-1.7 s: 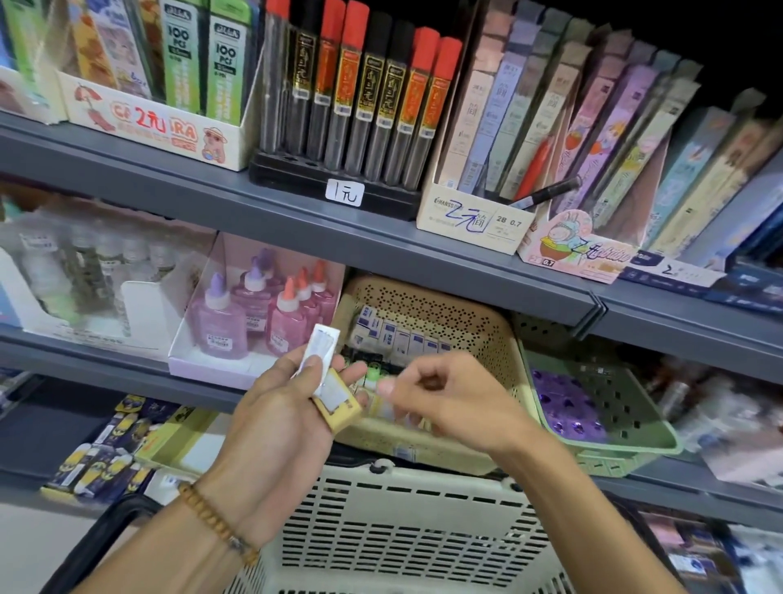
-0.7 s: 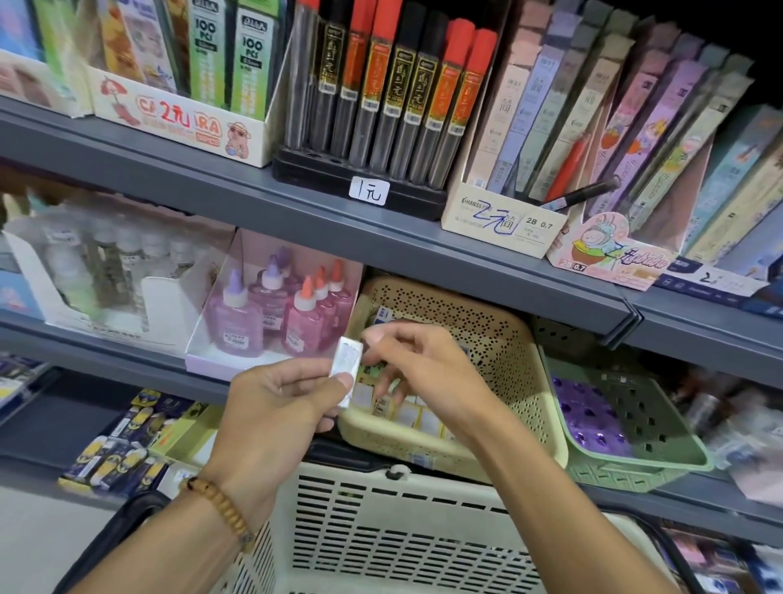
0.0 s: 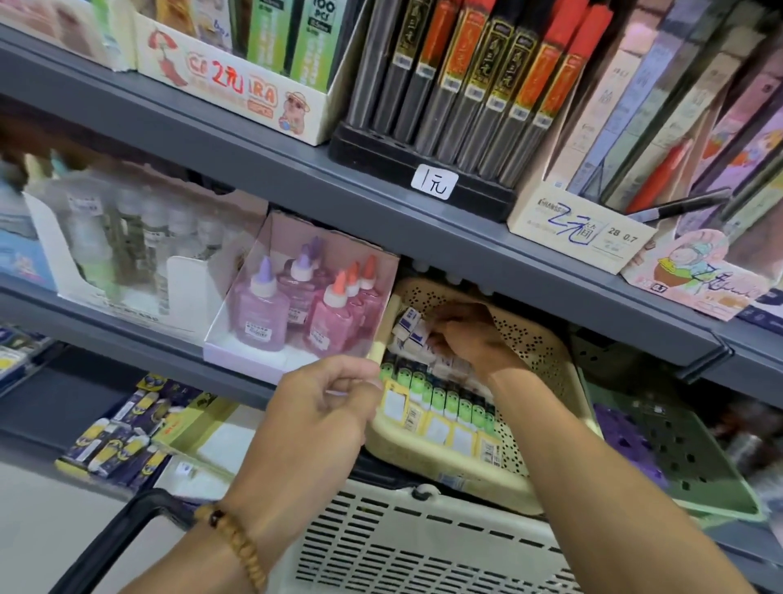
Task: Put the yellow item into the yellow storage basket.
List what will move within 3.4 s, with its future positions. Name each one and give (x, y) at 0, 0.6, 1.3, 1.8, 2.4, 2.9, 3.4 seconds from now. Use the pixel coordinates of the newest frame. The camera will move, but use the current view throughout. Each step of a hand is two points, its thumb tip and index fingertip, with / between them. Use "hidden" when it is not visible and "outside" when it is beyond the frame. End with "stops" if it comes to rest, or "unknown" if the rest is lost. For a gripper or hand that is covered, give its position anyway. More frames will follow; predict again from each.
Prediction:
left hand: (374, 377)/(390, 368) (400, 542)/(423, 557) outside outside outside outside outside
right hand: (440, 330)/(429, 326) (540, 522)/(526, 537) outside outside outside outside outside

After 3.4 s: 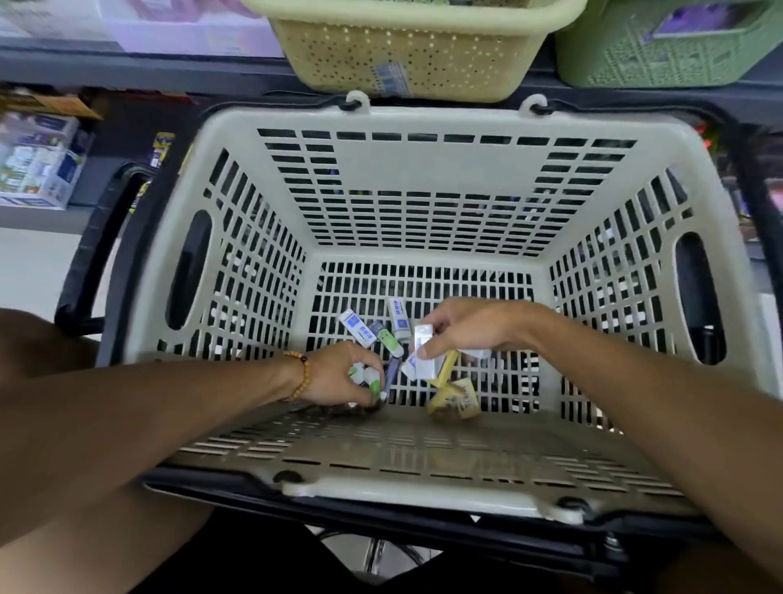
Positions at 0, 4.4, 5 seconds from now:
white and blue eraser: hidden (208, 7) outside
green and black eraser: hidden (188, 29) outside
left hand: (380, 401)/(385, 391) outside outside
right hand: (417, 356)/(420, 354) outside outside

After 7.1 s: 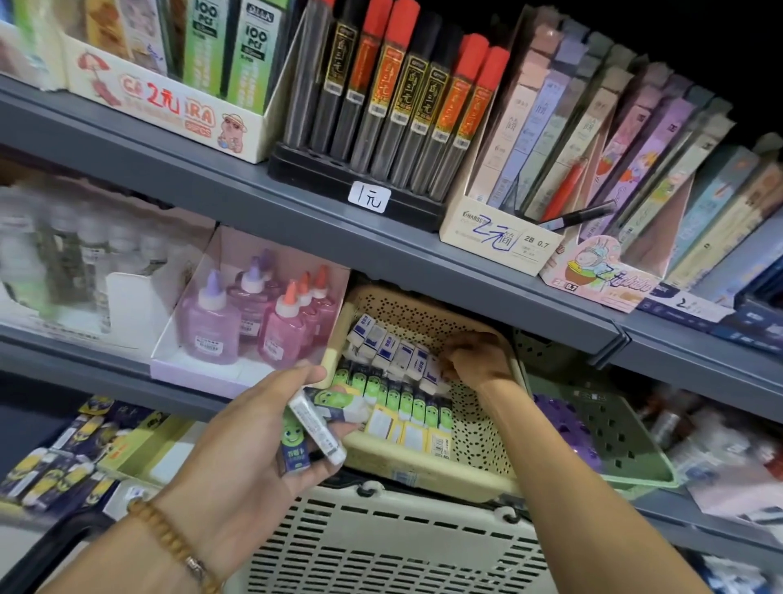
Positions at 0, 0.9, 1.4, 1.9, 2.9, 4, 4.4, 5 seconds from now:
white and blue eraser: (317, 426) (281, 409) (308, 388) (371, 385) hidden hidden hidden hidden
green and black eraser: (338, 403) (400, 385) hidden hidden hidden hidden hidden hidden
green and black eraser: (294, 441) (276, 435) (293, 430) (303, 450) (337, 409) (409, 371) hidden hidden
left hand: (317, 367)/(330, 376) (279, 361)/(306, 369) (310, 380)/(325, 366) (340, 394)/(349, 388) (349, 408)/(350, 372) (366, 409)/(369, 403) (346, 418)/(365, 418) outside
right hand: (455, 357)/(438, 350) (407, 383)/(415, 384) (394, 383)/(391, 389) (380, 378)/(375, 365) (428, 387)/(432, 358) (418, 364)/(419, 352) (408, 389)/(403, 380) (468, 544)/(463, 545)

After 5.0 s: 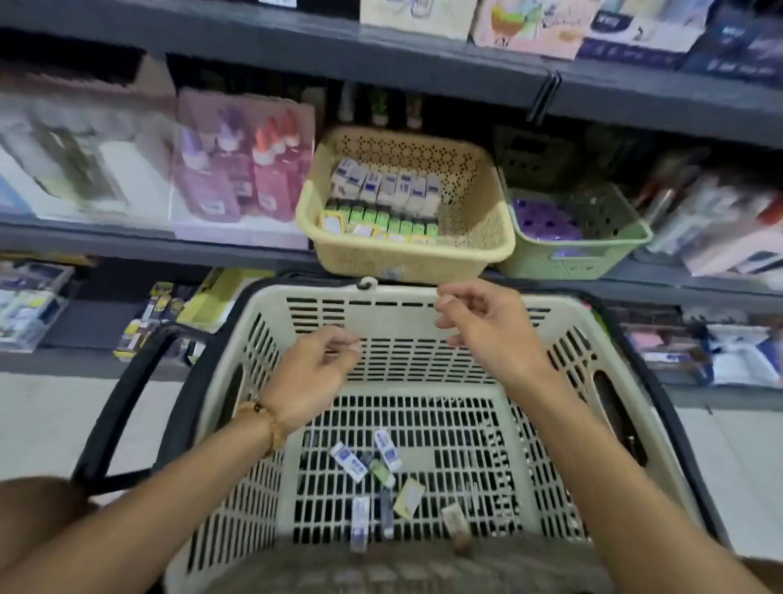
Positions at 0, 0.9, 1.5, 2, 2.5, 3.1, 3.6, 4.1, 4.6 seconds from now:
white and blue eraser: (349, 462) (379, 452) (374, 485) (379, 492) (368, 429) (345, 368) (304, 294) (226, 175) (218, 167)
white and blue eraser: (388, 449) (428, 453) (484, 537) (458, 523) (438, 537) (421, 457) (377, 329) (316, 197) (304, 186)
green and black eraser: (379, 470) (379, 470) hidden hidden (346, 466) (355, 406) (337, 298) (272, 194) (263, 191)
white and blue eraser: (360, 522) (360, 522) (360, 522) hidden hidden (343, 425) (335, 354) (281, 246) (274, 239)
yellow eraser: (409, 497) (409, 497) (409, 497) (409, 497) (399, 514) (398, 418) (388, 266) (409, 196) hidden
yellow eraser: (456, 523) (456, 523) (464, 537) (437, 508) (417, 519) (412, 429) (385, 287) (417, 210) (418, 212)
left hand: (361, 346)/(367, 343) (371, 460)/(377, 447) (362, 499)/(361, 490) (371, 538)/(371, 488) (366, 476)/(375, 453) (373, 399)/(369, 377) (388, 303)/(379, 284) (318, 195)/(297, 194) (308, 190)/(287, 187)
right hand: (439, 298)/(432, 296) (435, 473)/(415, 449) (463, 539)/(450, 520) (428, 517)/(414, 504) (415, 530)/(380, 498) (403, 434)/(395, 412) (377, 286)/(391, 262) (420, 208)/(410, 203) (422, 213)/(414, 207)

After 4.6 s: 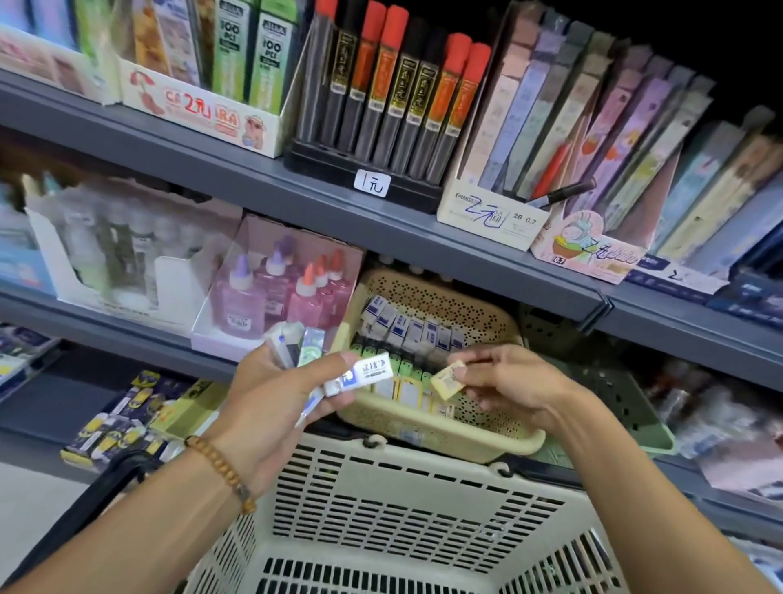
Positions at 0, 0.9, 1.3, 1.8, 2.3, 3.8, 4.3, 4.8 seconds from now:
white and blue eraser: (285, 342) (286, 336) (283, 327) (260, 321) (281, 337) (318, 336) (343, 364) (371, 367)
white and blue eraser: (365, 372) (398, 335) hidden hidden hidden hidden hidden hidden
green and black eraser: (311, 349) (302, 335) (298, 329) (278, 322) (298, 340) (354, 339) (444, 342) hidden
white and blue eraser: (310, 404) (320, 379) (328, 375) (324, 355) (406, 319) hidden hidden hidden
left hand: (355, 355)/(332, 342) (329, 316)/(335, 337) (341, 346)/(343, 335) (327, 330)/(328, 319) (341, 356)/(335, 337) (353, 344)/(346, 317) (377, 361)/(370, 342) (375, 360)/(378, 364)
right hand: (451, 378)/(444, 370) (400, 331)/(413, 323) (406, 298)/(398, 295) (309, 371)/(320, 337) (414, 318)/(413, 309) (398, 320)/(389, 351) (461, 339)/(458, 343) (440, 366)/(437, 362)

